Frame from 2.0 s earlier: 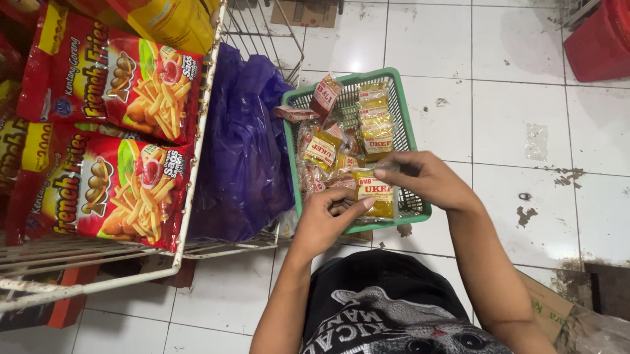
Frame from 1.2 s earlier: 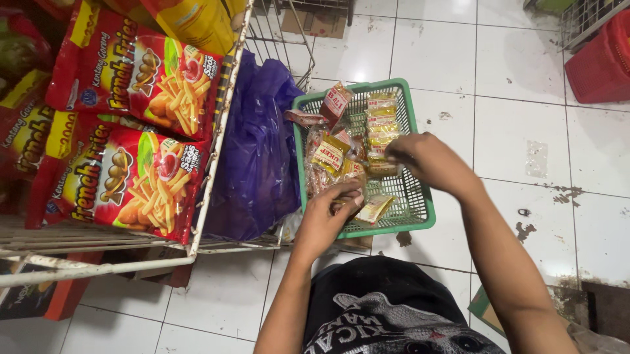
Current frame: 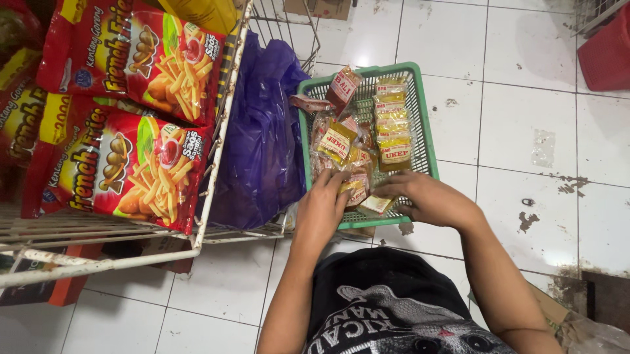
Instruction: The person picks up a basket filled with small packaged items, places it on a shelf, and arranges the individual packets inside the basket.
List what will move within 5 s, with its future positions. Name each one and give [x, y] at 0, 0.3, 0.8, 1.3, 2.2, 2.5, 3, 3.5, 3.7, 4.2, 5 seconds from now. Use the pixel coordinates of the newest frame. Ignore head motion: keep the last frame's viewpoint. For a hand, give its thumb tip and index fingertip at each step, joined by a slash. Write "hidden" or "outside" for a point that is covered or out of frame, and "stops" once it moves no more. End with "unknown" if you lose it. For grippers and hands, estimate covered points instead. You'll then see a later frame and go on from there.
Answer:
yellow UKEP seasoning packet: [377, 204] [382, 179] [397, 187] [413, 198] [396, 192] [427, 168] [402, 176] [394, 174] [392, 175] [391, 175] hidden
left hand: [349, 194]/[347, 174] [361, 185]/[357, 163] [392, 204]/[388, 187] [398, 215]/[391, 197] [390, 203]/[382, 182] [376, 190]/[371, 170] [380, 181]/[377, 162] [383, 191]/[377, 169] [386, 191]/[375, 167] [388, 191]/[385, 171] [328, 185]/[330, 166]
right hand: [398, 209]/[376, 190] [400, 179]/[395, 174] [412, 182]/[410, 172] [418, 184]/[416, 182] [418, 193]/[413, 184] [449, 166]/[445, 158] [413, 174]/[402, 163] [401, 170]/[394, 164] [399, 172]/[394, 166] [400, 170]/[396, 146] [349, 163]/[333, 130]

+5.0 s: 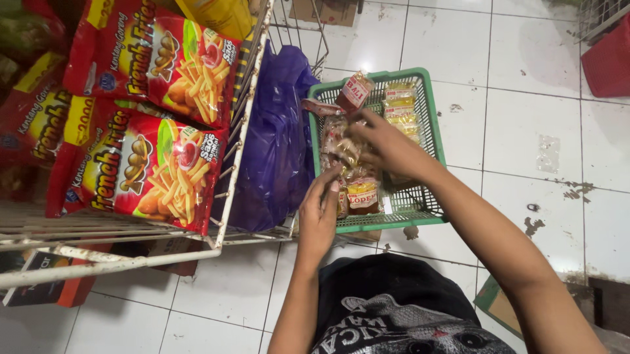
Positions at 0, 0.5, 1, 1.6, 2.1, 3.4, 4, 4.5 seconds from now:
yellow UKEP seasoning packet: [346, 153] [389, 162] [415, 176] [402, 188] [402, 194] [398, 197] stops
left hand: [336, 185]/[337, 166] [380, 189]/[377, 169] [379, 191]/[380, 180] [391, 191]/[380, 167] [395, 194]/[385, 169] [320, 179]/[325, 158] stops
right hand: [356, 163]/[340, 132] [390, 172]/[393, 149] [421, 164]/[419, 160] [404, 184]/[399, 175] [401, 185]/[403, 158] [353, 176]/[360, 148] [345, 177]/[341, 134] [348, 199]/[351, 160]

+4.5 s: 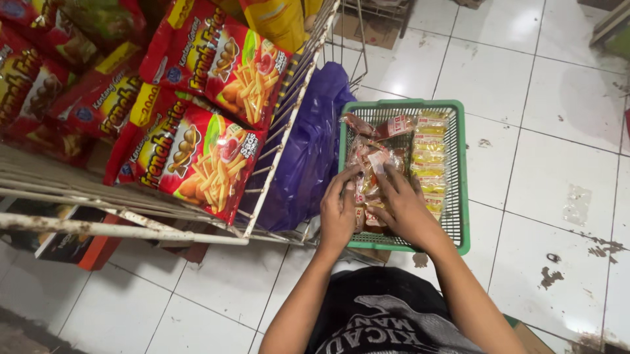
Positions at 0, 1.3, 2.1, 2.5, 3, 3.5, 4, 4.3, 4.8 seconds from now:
dark red BALI seasoning packet: [396, 127] [396, 127] [396, 127] [412, 154] [430, 185] [406, 179] [426, 197] [426, 147] [397, 126]
left hand: [350, 184]/[357, 168] [347, 185]/[352, 166] [388, 168]/[385, 147] [397, 133]/[398, 133] [400, 181]/[406, 172] [380, 175]/[396, 173] [409, 191]/[412, 184] [388, 150]/[383, 130] [369, 160]/[373, 149]
right hand: [371, 210]/[379, 172] [368, 172]/[360, 143] [392, 219]/[392, 191] [388, 223]/[402, 176] [438, 206]/[435, 180] [401, 223]/[407, 196] [425, 211]/[430, 190] [433, 151]/[435, 135] [411, 126]/[407, 117]

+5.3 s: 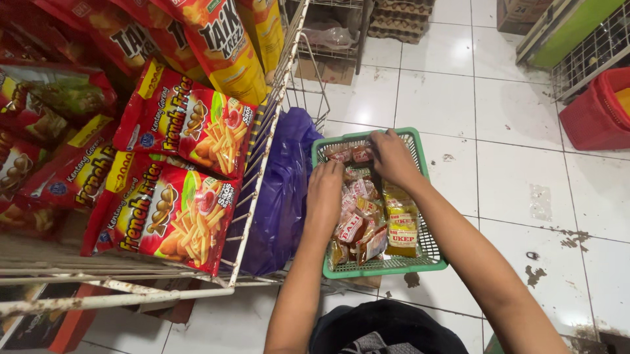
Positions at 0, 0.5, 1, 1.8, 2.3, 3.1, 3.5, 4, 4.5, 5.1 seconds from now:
orange LODEH seasoning packet: [349, 174] [348, 168] [349, 156] [361, 174] [390, 186] [404, 199] [415, 215] [411, 216] [366, 156] [335, 161]
left hand: [336, 179]/[340, 165] [333, 166]/[341, 147] [356, 157]/[343, 143] [363, 182]/[350, 165] [368, 190]/[374, 182] [400, 220]/[398, 193] [414, 231]/[411, 204] [412, 230]/[410, 208] [352, 205]/[331, 181] [344, 213]/[328, 192]
right hand: [371, 150]/[372, 142] [370, 150]/[369, 135] [364, 198]/[363, 151] [383, 192]/[381, 169] [404, 166]/[400, 160] [406, 188]/[400, 170] [413, 196]/[413, 193] [411, 200]/[410, 190] [378, 152]/[376, 146] [342, 153]/[341, 137]

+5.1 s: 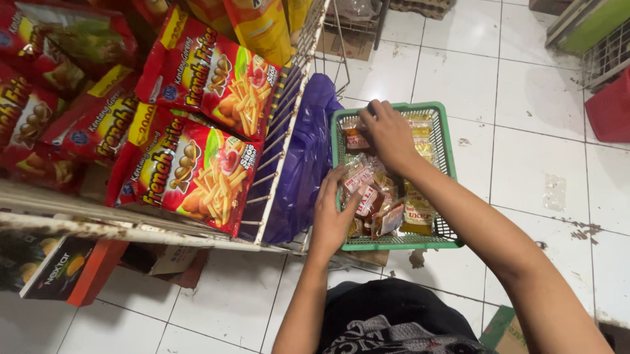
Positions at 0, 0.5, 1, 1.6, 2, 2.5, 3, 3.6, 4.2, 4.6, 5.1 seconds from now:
orange LODEH seasoning packet: [355, 138] [361, 141] [361, 141] [361, 141] [360, 144] [359, 155] [359, 146] stops
sambal goreng seasoning packet: [359, 176] [374, 173] [397, 178] [430, 176] [427, 149] [372, 125] [362, 133] stops
left hand: [361, 191]/[346, 169] [347, 182]/[344, 160] [390, 194]/[381, 174] [388, 207]/[378, 182] [354, 147]/[360, 126] [353, 162]/[356, 149] [342, 148]/[352, 134] [339, 143]/[346, 125] [346, 175]/[353, 157] [349, 181]/[350, 165] [341, 179]/[346, 161]
right hand: [362, 131]/[362, 114] [379, 161]/[378, 161] [413, 162]/[408, 159] [454, 174]/[446, 166] [449, 152]/[445, 146] [388, 122]/[380, 112] [358, 131]/[354, 120] [399, 146]/[397, 137] [378, 153]/[374, 128] [376, 153]/[372, 133] [377, 171]/[370, 152]

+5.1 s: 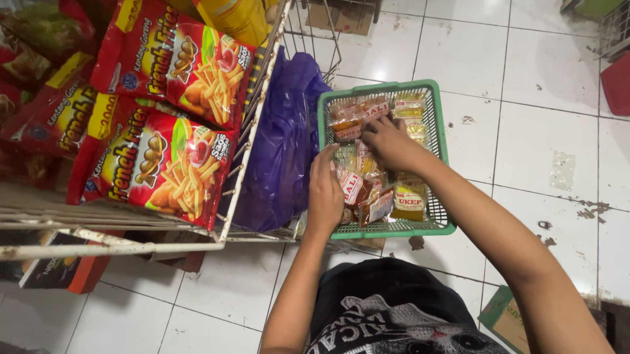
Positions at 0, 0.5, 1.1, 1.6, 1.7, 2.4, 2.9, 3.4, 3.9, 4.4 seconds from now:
sambal goreng seasoning packet: [365, 157] [393, 167] [375, 221] [357, 213] [359, 210] [321, 181] [319, 184] [327, 186] [330, 190] [324, 190]
dark red BALI seasoning packet: [353, 188] [353, 188] [353, 188] [353, 188] [353, 188] [353, 188] [366, 168] [368, 153] [401, 109] [366, 123]
left hand: [330, 164]/[335, 145] [340, 169]/[345, 154] [371, 207]/[368, 200] [339, 188]/[342, 192] [341, 188]/[346, 192] [326, 187]/[326, 181] [320, 189]/[326, 187] [327, 189]/[333, 183] [331, 193]/[336, 187] [329, 192]/[334, 189]
right hand: [371, 156]/[364, 137] [403, 159]/[411, 147] [375, 223]/[375, 195] [378, 211]/[376, 209] [381, 209]/[379, 208] [361, 180]/[357, 145] [366, 172]/[367, 160] [383, 164]/[382, 138] [402, 111]/[418, 85] [380, 130]/[364, 102]

